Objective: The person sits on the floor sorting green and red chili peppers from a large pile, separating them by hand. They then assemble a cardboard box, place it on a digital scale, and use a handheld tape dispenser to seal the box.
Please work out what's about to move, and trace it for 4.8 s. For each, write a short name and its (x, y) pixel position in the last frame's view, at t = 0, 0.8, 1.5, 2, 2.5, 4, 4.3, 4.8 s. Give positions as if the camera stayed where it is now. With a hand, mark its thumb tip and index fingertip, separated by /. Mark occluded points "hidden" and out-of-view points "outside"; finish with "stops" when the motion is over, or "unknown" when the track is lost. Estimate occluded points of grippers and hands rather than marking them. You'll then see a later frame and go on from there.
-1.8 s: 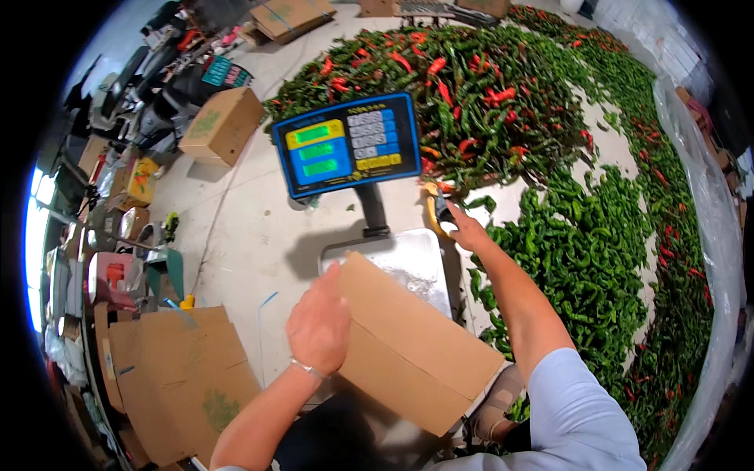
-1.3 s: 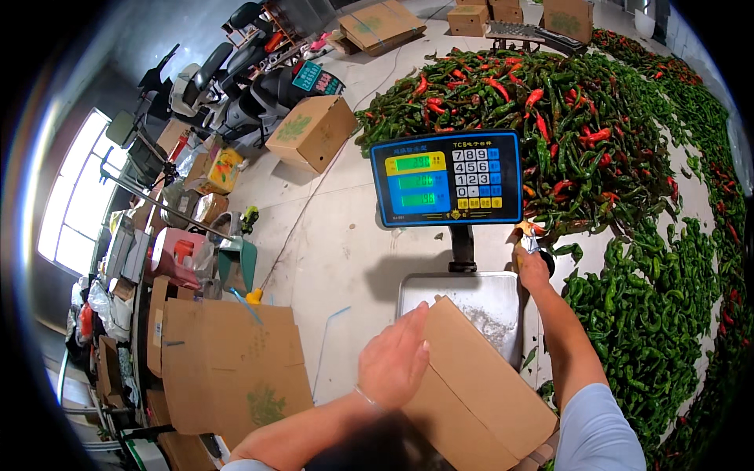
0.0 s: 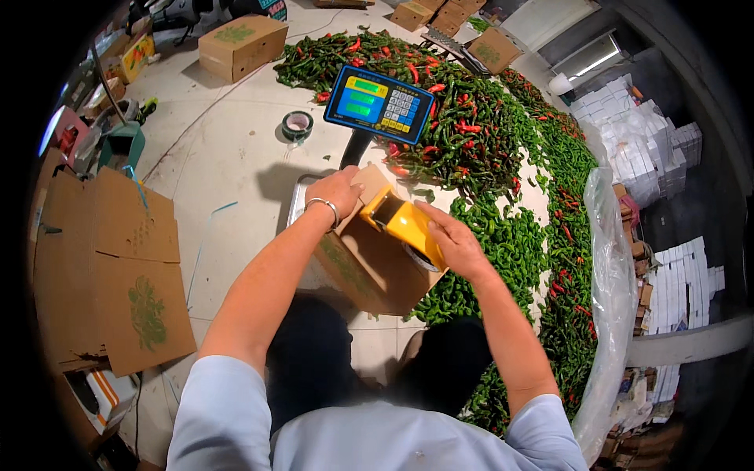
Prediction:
brown cardboard box: (375, 253) (361, 249) (361, 249) (361, 249) (361, 249) (359, 245) (366, 255) (372, 244)
yellow tape dispenser: (403, 224) (419, 225) (412, 228) (419, 230) (396, 210) (394, 222) (381, 215) (415, 256)
used-up white tape roll: (421, 256) (405, 255) (400, 256) (403, 257) (393, 241) (397, 254) (408, 261) (427, 273)
left hand: (363, 187)/(357, 172) (370, 168)/(370, 167) (390, 206)/(393, 215) (387, 201)/(387, 211) (361, 167)/(348, 167) (350, 183)/(351, 176) (385, 182)/(384, 180) (388, 181)/(379, 181)
right hand: (432, 226)/(428, 202) (405, 277)/(448, 218) (399, 283)/(433, 218) (405, 285)/(440, 225) (392, 259)/(411, 207) (391, 259)/(404, 218) (385, 250)/(396, 209) (413, 297)/(423, 249)

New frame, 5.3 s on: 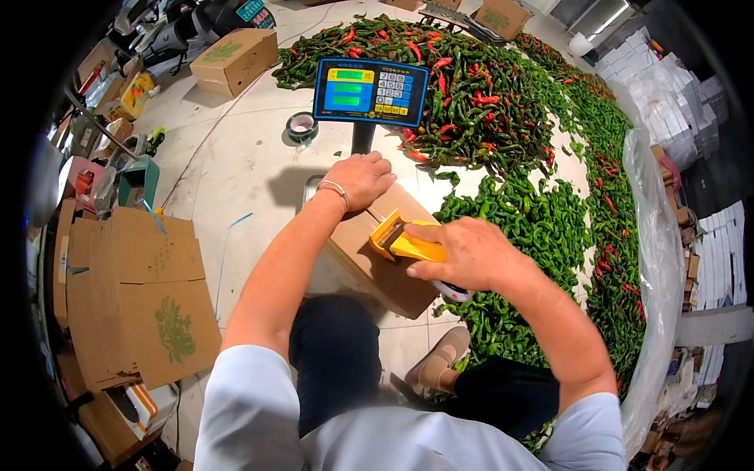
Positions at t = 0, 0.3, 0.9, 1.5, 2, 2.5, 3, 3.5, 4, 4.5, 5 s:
brown cardboard box: (379, 250) (387, 259) (394, 264) (404, 267) (396, 272) (388, 262) (425, 310) (417, 299) (428, 282) (438, 290) (419, 326)
yellow tape dispenser: (406, 243) (389, 231) (379, 230) (395, 223) (410, 234) (421, 261) (475, 334) hidden hidden hidden (436, 359)
used-up white tape roll: (454, 288) (445, 246) (430, 217) (435, 204) (437, 206) (471, 264) hidden hidden hidden hidden hidden
left hand: (389, 178)/(383, 177) (384, 171)/(388, 173) (392, 187)/(393, 177) (397, 191)/(397, 180) (390, 190)/(407, 184) (393, 216)/(405, 192) (462, 286)/(478, 271) (473, 318)/(485, 306) (462, 317)/(477, 307) (473, 320)/(482, 304) (467, 324)/(477, 305)
right hand: (420, 272)/(419, 231) (403, 246)/(411, 225) (394, 233)/(390, 220) (394, 232)/(389, 221) (404, 239)/(409, 236) (428, 278)/(422, 255) (474, 357)/(472, 327) (462, 348)/(467, 347) (447, 335)/(448, 329) (449, 334)/(451, 325) (454, 353)/(459, 350)

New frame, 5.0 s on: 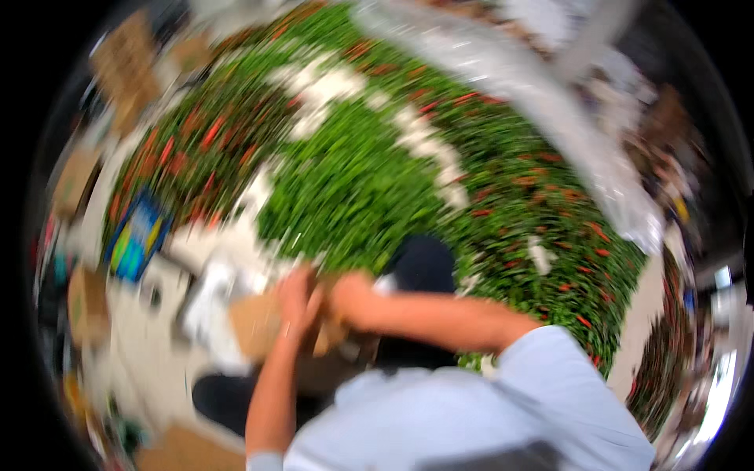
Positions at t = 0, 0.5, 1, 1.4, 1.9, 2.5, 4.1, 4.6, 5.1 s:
brown cardboard box: (283, 330) (279, 323) (262, 324) (267, 310) (225, 299) (213, 312) (282, 367) (291, 351) (274, 343)
yellow tape dispenser: (336, 330) (311, 308) (281, 319) (326, 282) (298, 249) (249, 328) (249, 214) (281, 245) (262, 282)
used-up white tape roll: hidden hidden hidden (374, 237) (348, 242) (289, 322) (157, 352) (85, 406) (85, 406)
left hand: (316, 288)/(309, 269) (257, 301)/(250, 279) (254, 293)/(234, 273) (247, 290)/(231, 273) (185, 314)/(168, 308) (213, 325)/(194, 304) (139, 399)/(133, 391) (241, 369)/(230, 374) (251, 366)/(265, 357)
right hand: (343, 312)/(344, 306) (340, 320)/(319, 288) (299, 314)/(296, 306) (325, 304)/(323, 299) (299, 252)/(299, 252) (257, 353)/(248, 331) (259, 233)/(270, 216) (280, 238)/(287, 251) (257, 261)/(261, 270)

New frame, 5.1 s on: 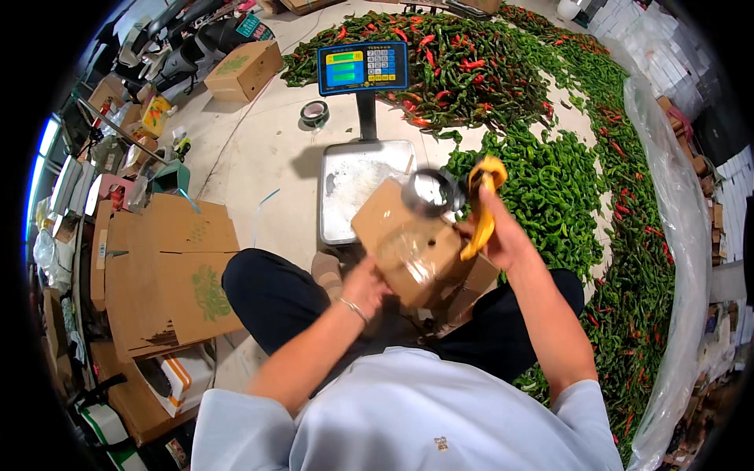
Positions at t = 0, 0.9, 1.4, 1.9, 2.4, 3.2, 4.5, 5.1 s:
brown cardboard box: (418, 250) (380, 170) (370, 156) (366, 162) (365, 153) (365, 107) stops
yellow tape dispenser: (468, 203) (438, 97) (416, 177) (425, 145) (420, 172) (409, 127) (466, 149) (459, 157)
green printed tape roll: (313, 113) (313, 113) (313, 113) (318, 111) (299, 160) (307, 159) (396, 139) (377, 116)
left hand: (375, 245)/(389, 251) (350, 156)/(335, 161) (290, 147)/(287, 146) (329, 121)/(326, 118) (298, 180)/(300, 174) (290, 180)/(316, 169) (372, 138)/(383, 124) (368, 137)/(353, 96)
right hand: (487, 187)/(473, 195) (440, 97)/(427, 108) (412, 182)/(417, 170) (403, 149)/(418, 152) (421, 157)/(418, 160) (392, 195)/(409, 122) (432, 201)/(461, 148) (422, 214)/(429, 165)

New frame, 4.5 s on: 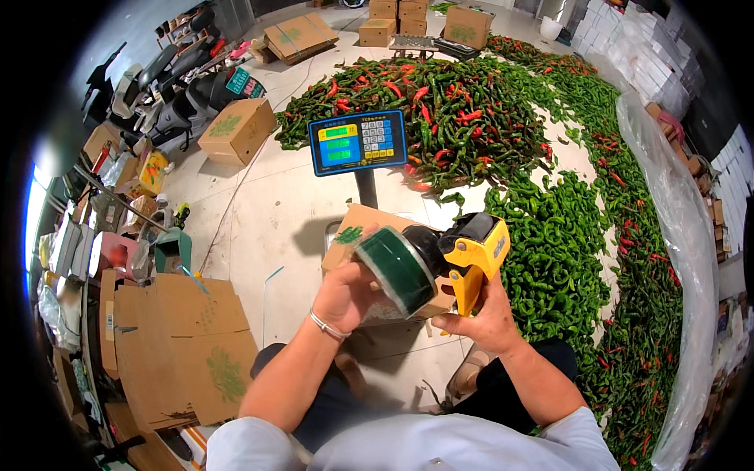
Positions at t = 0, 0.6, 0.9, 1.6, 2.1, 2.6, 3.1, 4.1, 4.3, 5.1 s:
yellow tape dispenser: (468, 259) (462, 281) (473, 309) (473, 291) (462, 341) (397, 366) (400, 335) (431, 301) (433, 295) (399, 240)
green printed tape roll: (396, 271) (376, 278) (384, 279) (380, 269) (404, 283) (402, 280) (398, 271) (407, 331) hidden hidden
left hand: (370, 258)/(379, 231) (368, 293)/(344, 210) (359, 296)/(368, 220) (394, 318)/(357, 213) (398, 338)/(378, 229) (398, 314)/(375, 233) (377, 275)/(400, 255) (424, 273)/(424, 279) (420, 258)/(418, 263) (318, 200)/(319, 204)
right hand: (436, 321)/(462, 255) (428, 342)/(431, 295) (432, 336)/(445, 280) (422, 344)/(432, 303) (438, 346)/(435, 265) (405, 369)/(408, 278) (416, 344)/(424, 270) (443, 307)/(460, 266) (436, 330)/(450, 266) (420, 273)/(391, 227)

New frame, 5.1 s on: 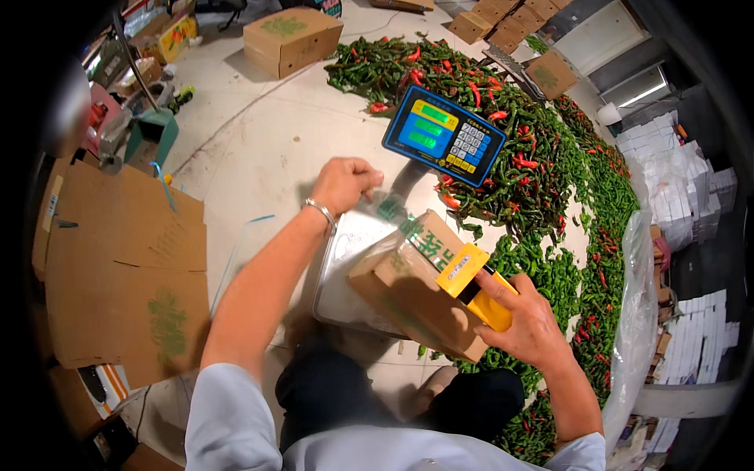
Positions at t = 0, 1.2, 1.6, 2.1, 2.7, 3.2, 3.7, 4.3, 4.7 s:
brown cardboard box: (415, 286) (415, 286) (415, 286) (415, 286) (393, 271) (374, 249) (383, 258) (402, 266) (415, 270)
yellow tape dispenser: (477, 286) (456, 245) (454, 244) (447, 240) (418, 243) (429, 242) (429, 238) (420, 226) (466, 293)
green printed tape roll: hidden (454, 287) (448, 284) (439, 280) (424, 284) (434, 278) (449, 290) (447, 273) (482, 337)
left hand: (381, 178)/(380, 182) (359, 146)/(357, 155) (355, 141)/(353, 151) (336, 114)/(337, 125) (361, 220)/(354, 223) (374, 169)/(374, 185) (360, 204)/(366, 215) (412, 172)/(409, 178) (416, 195)/(408, 184)
right hand: (480, 328)/(478, 271) (458, 285)/(467, 220) (454, 297)/(466, 226) (447, 295)/(459, 226) (432, 292)/(433, 228) (431, 284)/(439, 225) (430, 279)/(437, 223) (438, 265)/(422, 210) (481, 328)/(473, 273)

